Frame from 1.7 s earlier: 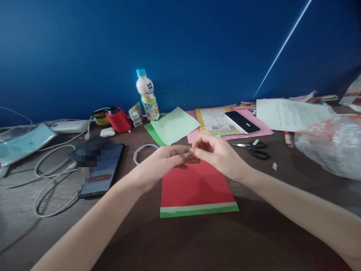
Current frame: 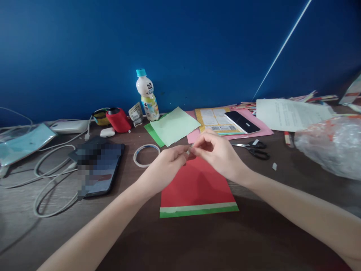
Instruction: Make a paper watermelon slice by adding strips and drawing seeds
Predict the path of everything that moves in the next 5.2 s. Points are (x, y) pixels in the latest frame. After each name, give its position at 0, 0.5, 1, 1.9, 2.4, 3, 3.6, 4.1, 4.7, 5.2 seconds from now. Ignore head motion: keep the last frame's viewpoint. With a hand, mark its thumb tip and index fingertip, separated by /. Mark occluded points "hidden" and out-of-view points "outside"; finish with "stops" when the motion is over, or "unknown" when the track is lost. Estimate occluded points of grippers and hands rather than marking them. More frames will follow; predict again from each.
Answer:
pale green paper strip: (188, 152) (189, 153) (189, 150) (183, 149) (188, 154) (189, 158) (190, 158) stops
left hand: (191, 155)/(199, 149) (192, 155)/(201, 153) (185, 152)/(186, 149) (174, 146)/(172, 145) (183, 156)/(185, 161) (186, 158)/(186, 164) (187, 158)/(187, 164) (189, 160)/(185, 167) stops
right hand: (193, 148)/(195, 152) (191, 149)/(193, 146) (193, 145)/(191, 153) (193, 152)/(190, 154) (192, 157)/(191, 161) (192, 158)/(190, 163) (193, 160)/(189, 163) (193, 161)/(190, 165) stops

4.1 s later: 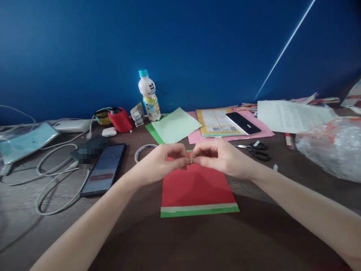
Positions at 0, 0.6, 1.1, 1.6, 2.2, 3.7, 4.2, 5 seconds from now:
pale green paper strip: (191, 160) (192, 161) (192, 161) (192, 162) (191, 161) (194, 152) (189, 156) (189, 159)
left hand: (191, 160)/(187, 167) (189, 161)/(188, 168) (189, 161)/(189, 168) (187, 163)/(189, 169) (182, 161)/(187, 168) (148, 139)/(149, 127) (187, 155)/(183, 160) (186, 161)/(189, 161)
right hand: (195, 161)/(192, 165) (196, 161)/(191, 166) (196, 162)/(193, 166) (195, 162)/(192, 168) (197, 161)/(193, 165) (198, 148)/(195, 151) (193, 159)/(185, 155) (199, 160)/(189, 161)

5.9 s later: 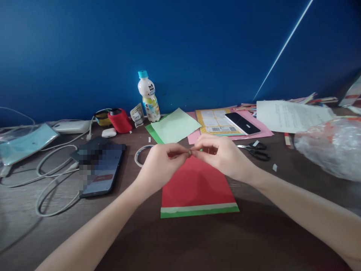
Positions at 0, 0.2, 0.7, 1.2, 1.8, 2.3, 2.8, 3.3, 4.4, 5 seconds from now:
pale green paper strip: (190, 152) (191, 153) (192, 152) (181, 150) (187, 147) (185, 147) (187, 162) (182, 162) stops
left hand: (186, 155)/(191, 159) (187, 156)/(193, 156) (188, 155)/(194, 156) (181, 149)/(184, 150) (176, 148)/(182, 147) (173, 149)/(180, 148) (183, 153)/(184, 158) (185, 154)/(192, 155) (183, 158)/(195, 155) (185, 160)/(197, 158)
right hand: (194, 154)/(192, 157) (195, 154)/(192, 159) (199, 153)/(195, 156) (223, 122)/(220, 127) (202, 154)/(186, 146) (197, 159)/(187, 156) (198, 162)/(191, 159) (200, 146)/(194, 149) (199, 148)/(195, 152) (194, 152)/(192, 155)

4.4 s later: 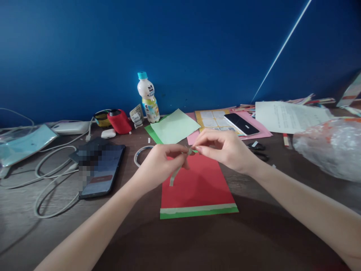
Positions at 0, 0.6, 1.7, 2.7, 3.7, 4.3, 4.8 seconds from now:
pale green paper strip: (182, 163) (182, 162) (183, 163) (180, 163) (187, 158) (185, 142) (192, 153)
left hand: (183, 159)/(194, 156) (184, 161)/(196, 159) (187, 160)/(198, 159) (190, 157)/(193, 166) (192, 159)/(190, 167) (166, 150)/(170, 153) (192, 160)/(193, 154)
right hand: (198, 149)/(194, 152) (194, 153)/(192, 155) (199, 155)/(197, 158) (214, 127)/(207, 129) (201, 152)/(202, 157) (207, 135)/(203, 137) (200, 152)/(194, 146)

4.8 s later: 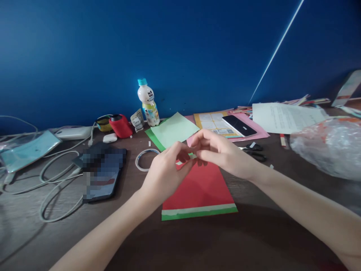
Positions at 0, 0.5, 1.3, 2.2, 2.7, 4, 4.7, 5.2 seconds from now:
pale green paper strip: (192, 156) (187, 157) (186, 145) (193, 156) (190, 160) stops
left hand: (192, 162)/(192, 156) (181, 156)/(186, 156) (169, 140)/(170, 142) (175, 159)/(175, 161) (172, 163)/(173, 164) (175, 164)/(172, 165) (173, 163)/(172, 167) (173, 163)/(173, 168)
right hand: (199, 154)/(193, 148) (194, 163)/(190, 150) (201, 149)/(201, 154) (210, 153)/(213, 155) (208, 156)/(211, 156) (207, 159)/(211, 160) stops

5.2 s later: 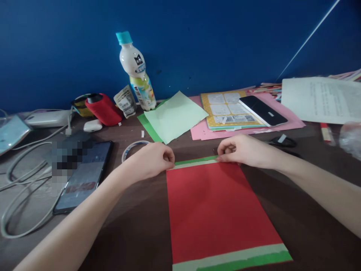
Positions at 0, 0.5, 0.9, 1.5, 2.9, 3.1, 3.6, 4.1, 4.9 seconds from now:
pale green paper strip: (195, 163) (195, 164) (194, 163) (194, 164) (193, 164) (193, 163) (202, 161) (202, 161) (205, 161)
left hand: (171, 165)/(170, 171) (170, 165)/(170, 170) (172, 165)/(171, 169) (173, 166)/(169, 168) (164, 167)/(165, 168) (163, 160)/(166, 167) (191, 167)/(201, 161) (188, 169)/(203, 165) (188, 169)/(204, 164)
right hand: (218, 160)/(222, 160) (217, 161)/(222, 160) (217, 161)/(222, 160) (217, 159)/(222, 160) (218, 159)/(222, 160) (217, 159)/(222, 160) (218, 159)/(222, 159) (218, 158)/(223, 157) (223, 156)/(234, 153)

